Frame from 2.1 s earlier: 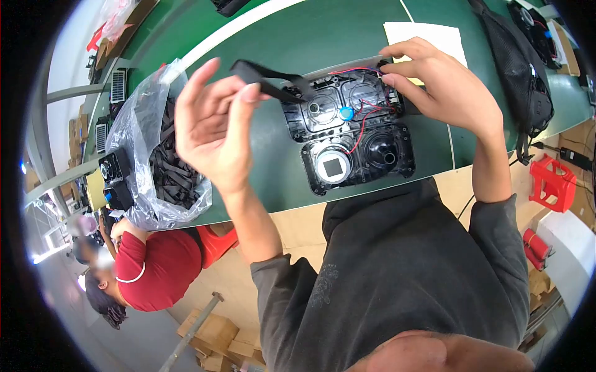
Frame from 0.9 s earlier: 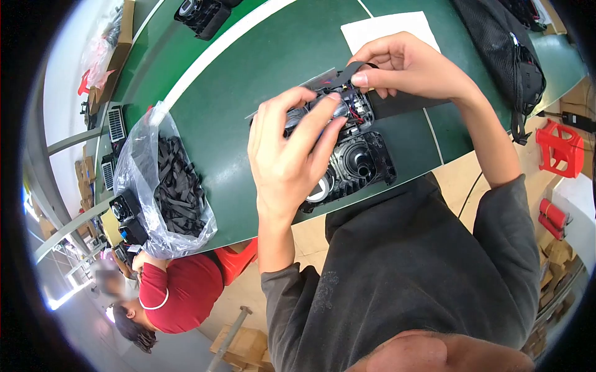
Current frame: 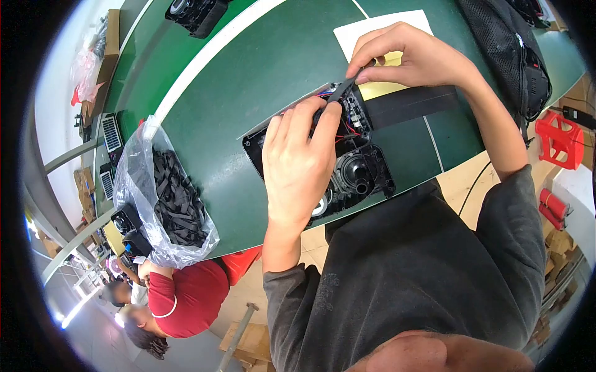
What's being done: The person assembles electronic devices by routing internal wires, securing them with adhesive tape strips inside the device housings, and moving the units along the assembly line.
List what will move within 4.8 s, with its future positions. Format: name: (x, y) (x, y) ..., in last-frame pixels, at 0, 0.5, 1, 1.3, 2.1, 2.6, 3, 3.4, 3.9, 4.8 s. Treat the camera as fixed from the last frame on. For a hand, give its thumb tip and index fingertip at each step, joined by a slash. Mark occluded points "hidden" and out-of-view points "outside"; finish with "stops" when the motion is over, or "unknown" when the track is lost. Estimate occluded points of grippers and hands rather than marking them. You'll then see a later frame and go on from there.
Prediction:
black fabric loop strap: (343, 88) (349, 143) (401, 270) (391, 269) (369, 285) (392, 283) (351, 132) (350, 126) (357, 132) (354, 133)
left hand: (327, 121)/(330, 108) (327, 157)/(327, 148) (391, 266)/(409, 264) (375, 285)/(412, 288) (371, 289)/(408, 301) (370, 324)/(398, 319) (312, 120)/(311, 115) (323, 133)/(319, 128) (336, 140)/(327, 137) (335, 141)/(327, 138)
right hand: (362, 85)/(347, 75) (362, 127)/(350, 114) (343, 107)/(355, 100) (338, 102)/(341, 97) (336, 87)/(336, 78) (342, 83)/(338, 76) (348, 80)/(342, 74) (352, 87)/(344, 74) (359, 96)/(349, 83) (348, 101)/(349, 88)

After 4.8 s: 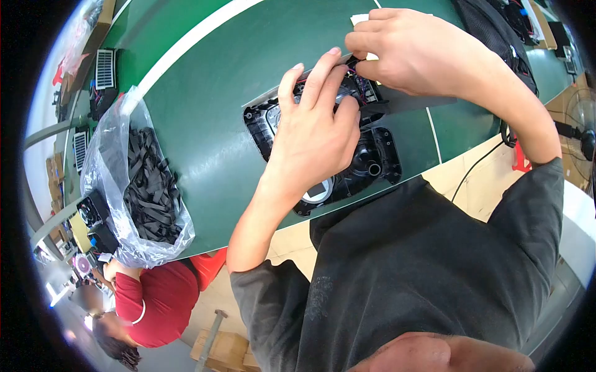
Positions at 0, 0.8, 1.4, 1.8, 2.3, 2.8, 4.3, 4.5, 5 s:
black fabric loop strap: (372, 110) (370, 108) (369, 117) (383, 115) (374, 77) (363, 63) (375, 41) (377, 44) (343, 36)
left hand: (351, 117)/(343, 113) (350, 118)/(343, 110) (350, 119)/(344, 107) (353, 127)/(349, 114) (348, 107)/(355, 94) (342, 96)/(340, 89) (351, 96)/(354, 61) (355, 102)/(354, 63) (341, 202)/(299, 177)
right hand: (376, 74)/(378, 62) (382, 80)/(379, 70) (368, 88)/(368, 82) (380, 99)/(371, 85) (383, 62)/(370, 58) (376, 63)/(363, 55) (399, 31)/(394, 29) (398, 36)/(393, 31) outside

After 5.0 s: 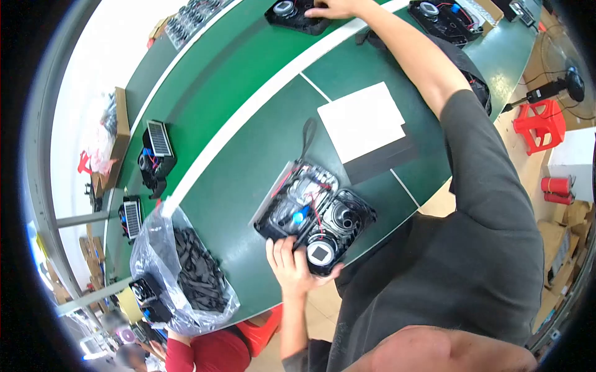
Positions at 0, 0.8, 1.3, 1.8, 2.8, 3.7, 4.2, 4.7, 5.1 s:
open black speaker housing with wires: (313, 216) (220, 80) (225, 96) hidden hidden hidden hidden hidden hidden
open black speaker housing with wires: (298, 14) (356, 49) (317, 221) (315, 230) (319, 228) (317, 231) (322, 227) stops
left hand: (341, 262)/(303, 251) (258, 108)/(225, 107) (292, 223)/(255, 189) (344, 266)/(304, 242) (299, 196)/(294, 187) (299, 198)/(296, 190) (299, 203)/(302, 191) (301, 205)/(303, 194) (306, 205)/(305, 194)
right hand: (309, 15)/(320, 4) (391, 93)/(388, 50) (387, 231)/(354, 211) (320, 200)/(312, 189) (319, 192)/(316, 187) (313, 199)/(313, 189) (320, 191)/(316, 187) (326, 190)/(314, 188) (339, 192)/(317, 185)

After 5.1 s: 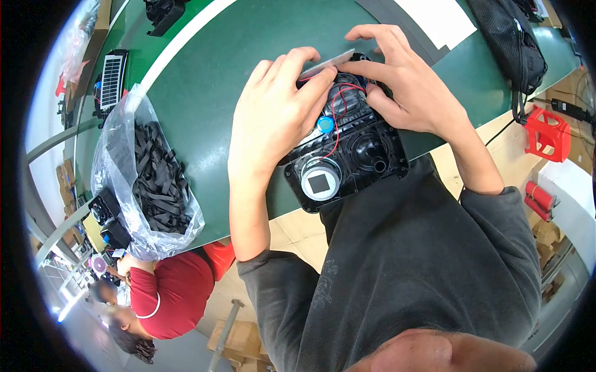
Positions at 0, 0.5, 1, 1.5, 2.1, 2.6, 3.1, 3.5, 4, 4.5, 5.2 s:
open black speaker housing with wires: (335, 128) (336, 131) (337, 134) (334, 130) (319, 107) stops
yellow backing sheet with black tape strips: (426, 20) (426, 20) (426, 20) (426, 20) (402, 11) (414, 39) (408, 43) (405, 44) (413, 46) stops
small black adhesive tape strip: hidden hidden hidden hidden hidden hidden hidden (465, 53) (421, 22) (345, 40) (329, 72)
left hand: (326, 89)/(331, 72) (325, 82)/(333, 69) (333, 81)/(339, 70) (369, 203)/(342, 150) (423, 156)/(419, 100) (474, 117)/(454, 69) (470, 116)/(451, 66) (468, 114)/(449, 65) (346, 81)/(332, 53) (319, 71)/(313, 52) (325, 84)/(324, 73)
right hand: (376, 84)/(349, 66) (390, 99)/(375, 70) (372, 142)/(367, 83) (419, 91)/(415, 41) (450, 57)/(435, 26) (461, 52)/(457, 36) (465, 60)/(464, 42) (469, 60)/(466, 48) (442, 59)/(437, 22) (359, 57)/(349, 36) (349, 78)/(341, 67)

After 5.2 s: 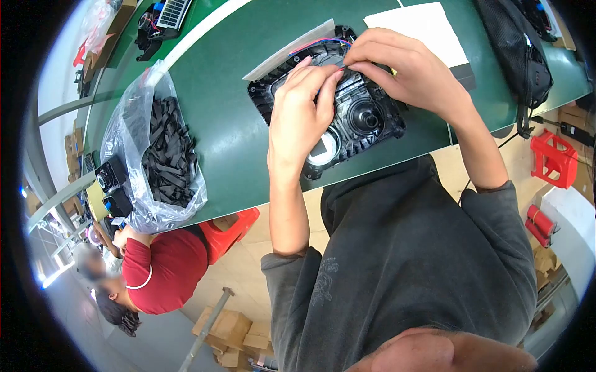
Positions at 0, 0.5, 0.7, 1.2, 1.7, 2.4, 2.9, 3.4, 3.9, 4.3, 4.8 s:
black fabric loop strap: hidden hidden hidden hidden hidden (175, 110) (344, 33) (351, 17) (349, 23) stops
black fabric loop strap: hidden hidden hidden hidden hidden (199, 144) (197, 93) stops
small black adhesive tape strip: (341, 65) (343, 66) (351, 65) (354, 68) hidden hidden hidden hidden hidden hidden hidden
left hand: (337, 75)/(336, 66) (339, 73)/(335, 65) (347, 70)/(344, 63) (348, 75)/(347, 68) (336, 82)/(333, 74) (168, 129)/(171, 126) (341, 79)/(327, 43) (336, 49)/(330, 43) (335, 47)/(329, 41) (334, 48)/(329, 40) (331, 48)/(325, 47)
right hand: (358, 72)/(351, 60) (353, 71)/(350, 61) (360, 69)/(358, 57) (367, 71)/(364, 62) (371, 67)/(365, 60) (316, 78)/(289, 54) (351, 25)/(345, 32) (353, 20)/(340, 18) (357, 27)/(349, 24) stops

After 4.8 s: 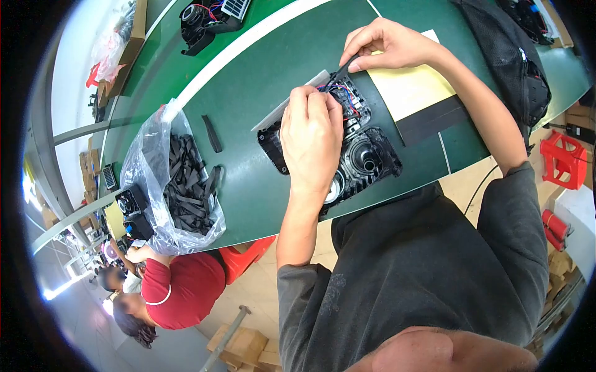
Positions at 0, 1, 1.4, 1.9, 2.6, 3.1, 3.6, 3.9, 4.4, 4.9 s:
open black speaker housing with wires: (333, 143) (333, 143) (333, 143) (330, 146) (310, 142) (161, 55) (179, 42) (182, 59) stops
open black speaker housing with wires: hidden hidden hidden outside outside (388, 7) (332, 156) (332, 157) (339, 170) (342, 163)
black fabric loop strap: (341, 72) (347, 65) (361, 59) (356, 57) (296, 56) hidden hidden hidden hidden hidden
left hand: (328, 98)/(322, 98) (332, 98)/(328, 85) (355, 108)/(344, 79) (339, 208)/(304, 184) (331, 208)/(302, 191) (205, 66)/(178, 77) (213, 62)/(183, 55) (352, 216)/(309, 162) (302, 152)/(303, 133) (325, 111)/(318, 102)
right hand: (352, 71)/(343, 68) (355, 63)/(352, 60) (380, 47)/(374, 44) outside outside (448, 70)/(434, 30) (401, 175)/(373, 165) (372, 132)/(365, 119) (338, 134)/(338, 122) (346, 119)/(345, 105)

